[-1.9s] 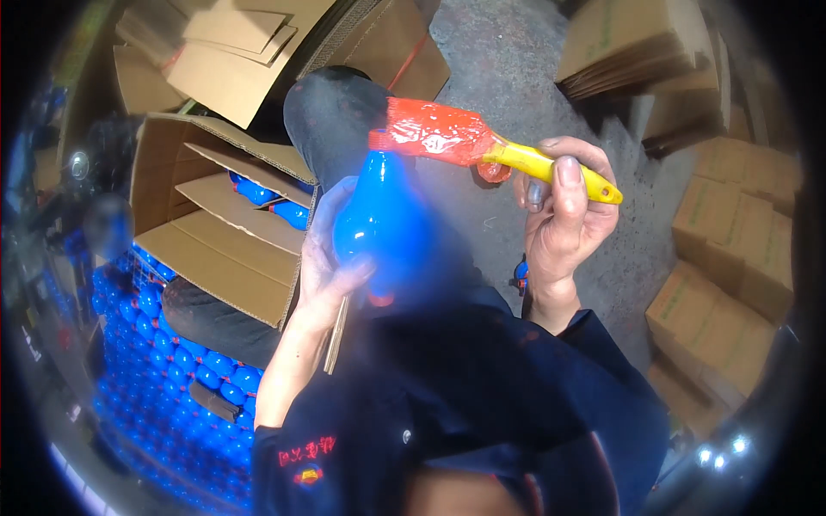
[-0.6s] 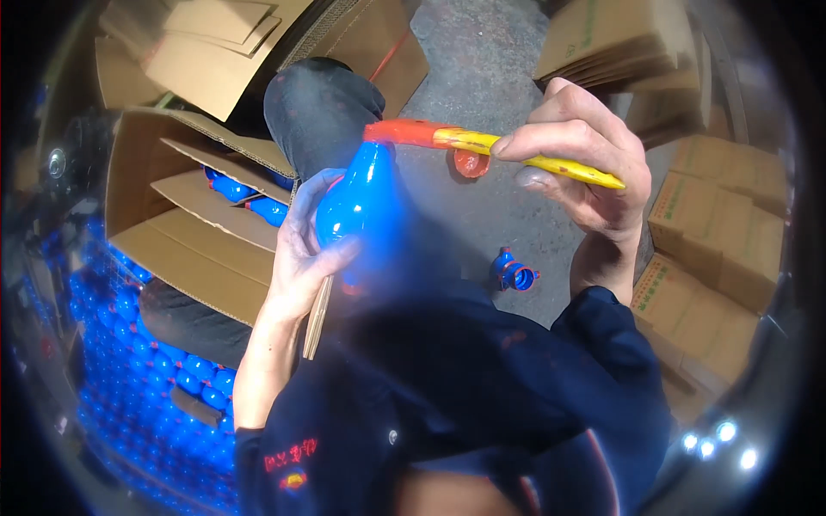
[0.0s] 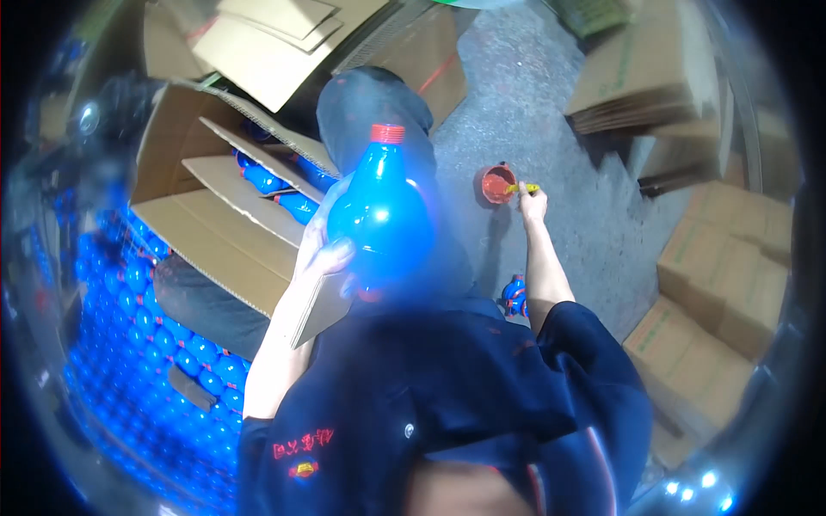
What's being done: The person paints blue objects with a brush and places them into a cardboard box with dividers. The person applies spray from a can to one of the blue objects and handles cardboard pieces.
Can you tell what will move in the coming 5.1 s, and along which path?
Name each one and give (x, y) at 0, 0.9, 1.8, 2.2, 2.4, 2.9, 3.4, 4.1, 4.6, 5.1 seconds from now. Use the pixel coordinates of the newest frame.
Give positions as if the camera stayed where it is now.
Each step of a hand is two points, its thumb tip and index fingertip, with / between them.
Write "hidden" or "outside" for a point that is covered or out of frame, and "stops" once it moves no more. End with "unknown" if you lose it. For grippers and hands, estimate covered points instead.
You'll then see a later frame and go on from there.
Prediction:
blue pipe fitting with red rims: (379, 219) (214, 256) (272, 237) (276, 247) stops
blue pipe fitting with red rims: hidden hidden hidden hidden hidden hidden (230, 406) (313, 421) (301, 399) (269, 364)
blue pipe fitting with red rims: hidden hidden hidden hidden hidden hidden hidden hidden (361, 456) (383, 471)
small cardboard divider pieces: (321, 310) (301, 381) (157, 329) (134, 282) (138, 272) (139, 257) (193, 429) (348, 438) (397, 464) (415, 458)
left hand: (343, 242)/(361, 177) (269, 363)/(274, 334) (153, 344)/(156, 314) (123, 291)/(129, 260) (127, 280)/(132, 251) (131, 270)/(130, 249) (184, 439)/(177, 422) (326, 420)/(302, 434) (381, 457)/(356, 473) (380, 462)/(390, 470)
right hand: (518, 182)/(523, 189) (212, 214)/(224, 209) (288, 238)/(288, 220) (263, 207)/(267, 203) (259, 210)/(263, 206) (160, 213)/(178, 215) (235, 163)/(238, 149) (196, 343)/(186, 340) (242, 402)/(258, 418) (201, 345)/(229, 401)

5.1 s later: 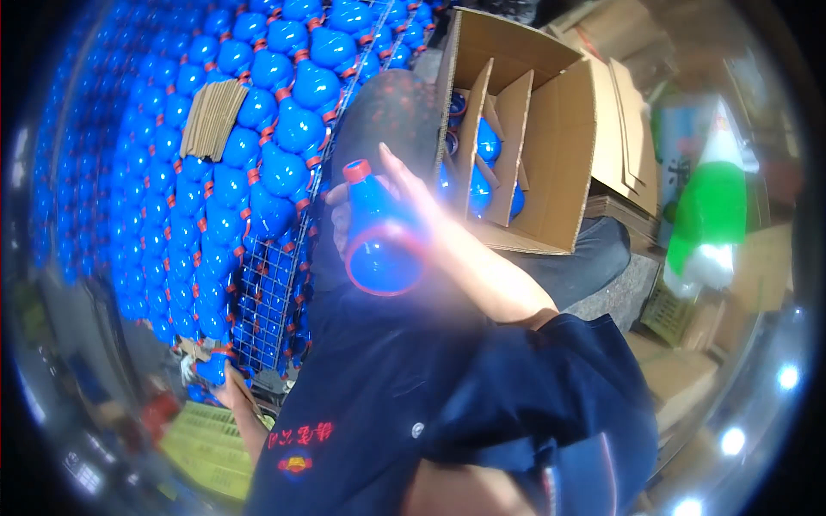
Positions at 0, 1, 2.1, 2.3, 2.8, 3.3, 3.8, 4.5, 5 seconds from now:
blue pipe fitting with red rims: (383, 235) (473, 113) hidden hidden hidden hidden hidden hidden hidden
blue pipe fitting with red rims: (213, 369) (312, 106) (521, 129) (534, 122) (545, 137) (546, 162) (540, 168) (533, 172) (534, 174)
small cardboard divider pieces: (249, 393) (294, 175) (391, 218) (400, 119) (476, 180) (474, 208) stops
left hand: (224, 362)/(215, 374) (279, 115)/(307, 118) (407, 146)/(414, 183) (432, 63)/(439, 88) (543, 156)/(540, 125) (547, 184)/(547, 154) (542, 189)/(542, 161) (535, 190)/(534, 166) (538, 191)/(532, 173)
right hand: (386, 142)/(328, 203) (466, 92)/(488, 94) (536, 131)/(549, 112) (554, 120)/(563, 108) (577, 135)/(579, 118) (580, 158)/(583, 141) (573, 164)/(578, 147) (565, 166)/(574, 150) (563, 169)/(574, 155)

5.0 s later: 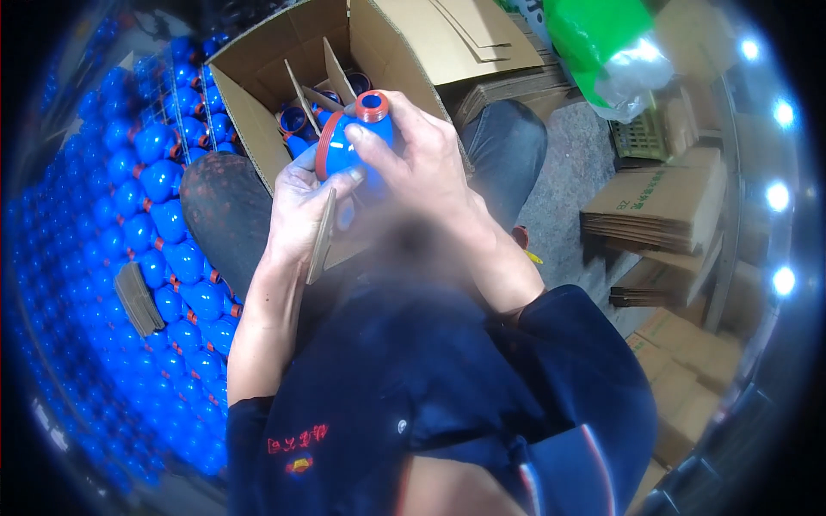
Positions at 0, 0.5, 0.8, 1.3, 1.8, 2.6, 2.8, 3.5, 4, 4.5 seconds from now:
blue pipe fitting with red rims: (355, 148) (372, 147) (386, 151) (365, 107) (479, 149) (495, 157) (492, 157) (493, 162) (484, 167) (391, 209)
small cardboard divider pieces: (321, 236) (334, 241) (321, 225) (280, 186) (412, 257) (523, 190) (526, 189) (529, 178) (599, 127) (374, 133)
left hand: (362, 166)/(355, 147) (370, 169)/(364, 156) (377, 150)/(376, 149) (342, 96)/(339, 117) (467, 174)/(453, 149) (478, 190)/(477, 176) (474, 195)/(476, 175) (480, 194)/(471, 175) (464, 185)/(466, 177) (369, 155)/(364, 98)
right hand: (351, 134)/(365, 101) (369, 141)/(381, 107) (606, 214)/(606, 192) (497, 343)/(492, 348) (493, 302)/(526, 248) (528, 222)/(548, 215) (531, 226)/(551, 219) (534, 216)/(549, 207) (567, 180)/(573, 147) (400, 213)/(397, 162)

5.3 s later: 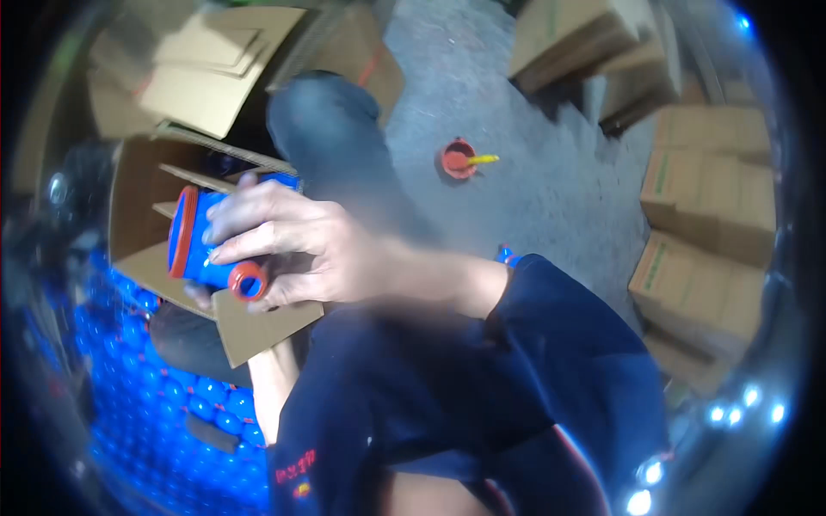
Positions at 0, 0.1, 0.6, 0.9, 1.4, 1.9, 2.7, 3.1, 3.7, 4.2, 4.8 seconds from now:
paintbrush with yellow handle: (475, 160) (475, 160) (479, 164) (508, 113) (430, 141) (446, 143) (415, 196) (419, 194) (477, 161) hidden hidden
blue pipe fitting with red rims: (222, 239) (252, 204) (271, 109) (282, 95) (242, 127) (235, 144) (233, 161) (237, 159) (216, 179) (232, 159) (166, 170)
small cardboard divider pieces: (265, 324) (271, 299) (281, 230) (293, 219) (291, 237) (286, 239) (285, 248) (286, 242) (275, 254) (313, 260) (282, 323)
left hand: (257, 224)/(284, 197) (227, 214)/(259, 179) (194, 175)/(244, 120) (206, 153)/(258, 95) (199, 182)/(240, 111) (191, 191)/(226, 125) (189, 199)/(215, 144) (195, 200)/(231, 137) (188, 228)/(239, 153) (224, 194)/(285, 135) (250, 301)/(289, 291)
right hand: (268, 285)/(241, 236) (398, 169)/(393, 150) (469, 156)/(476, 160) (534, 121)/(526, 116) (465, 156)/(472, 121) (500, 148)/(496, 123) (430, 190)/(427, 173) (439, 171)/(435, 161) (468, 164)/(476, 159) (258, 202)/(250, 107) (177, 150)/(177, 126)

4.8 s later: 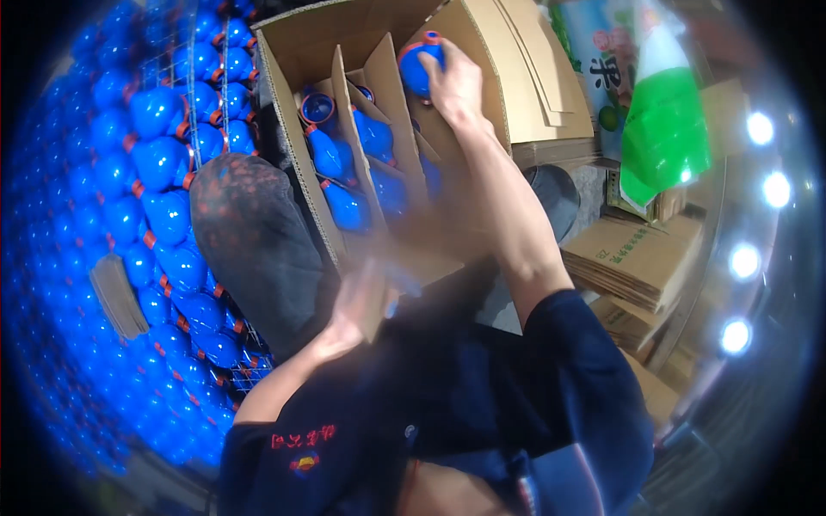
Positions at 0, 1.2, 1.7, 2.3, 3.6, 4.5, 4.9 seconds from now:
blue pipe fitting with red rims: (421, 67) hidden hidden (451, 164) (451, 164) (451, 164) hidden
blue pipe fitting with red rims: hidden hidden hidden hidden (236, 351) (364, 248) (475, 171)
blue pipe fitting with red rims: hidden hidden hidden hidden (211, 306) (197, 295) (194, 336)
thick stack of small cardboard pieces: (119, 295) (120, 293) (77, 347) (233, 261) (284, 404) (243, 338) (223, 407)
left hand: (367, 261)/(400, 282) (128, 299)/(94, 294) (89, 352)/(77, 348) (204, 292)/(202, 239) (252, 375)/(267, 368) (218, 304)/(178, 310) (201, 341)/(186, 315)
right hand: (422, 57)/(441, 41) (324, 105)/(331, 80) (289, 150)/(279, 121) (284, 289)/(285, 231) (301, 97)/(301, 82) (383, 215)/(339, 220) (515, 126)/(452, 114)

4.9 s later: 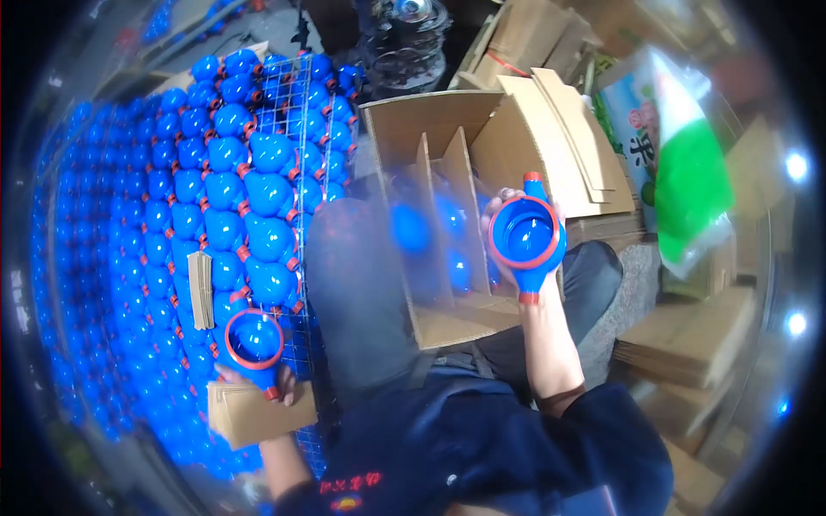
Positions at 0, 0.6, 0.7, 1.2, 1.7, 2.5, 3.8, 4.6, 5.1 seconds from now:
blue pipe fitting with red rims: (525, 236) (448, 197) (439, 193) (405, 178) stops
blue pipe fitting with red rims: (256, 346) (268, 250) (261, 246) (335, 232) (461, 158) (441, 170) (445, 171) hidden hidden
blue pipe fitting with red rims: (271, 280) (271, 280) (271, 280) (271, 280) (269, 283) (273, 320) (609, 261) (499, 157) (463, 141)
thick stack of small cardboard pieces: (261, 412) (264, 335) (279, 328) (366, 321) (301, 346) (295, 400) (459, 216) (446, 206) (439, 206)
left hand: (264, 347)/(253, 328) (279, 285)/(255, 251) (279, 275)/(250, 241) (348, 268)/(285, 213) (287, 304)/(244, 292) (278, 347)/(264, 318) (502, 236)/(498, 233) (507, 186)/(511, 175) (488, 206)/(483, 199)
right hand: (555, 198)/(507, 189) (404, 173)/(411, 166) (402, 178)/(406, 171) (366, 271)/(383, 186) (461, 152)/(477, 137) (435, 171)/(441, 152) (660, 246)/(640, 234) (498, 142)/(508, 135) (458, 140)/(472, 139)

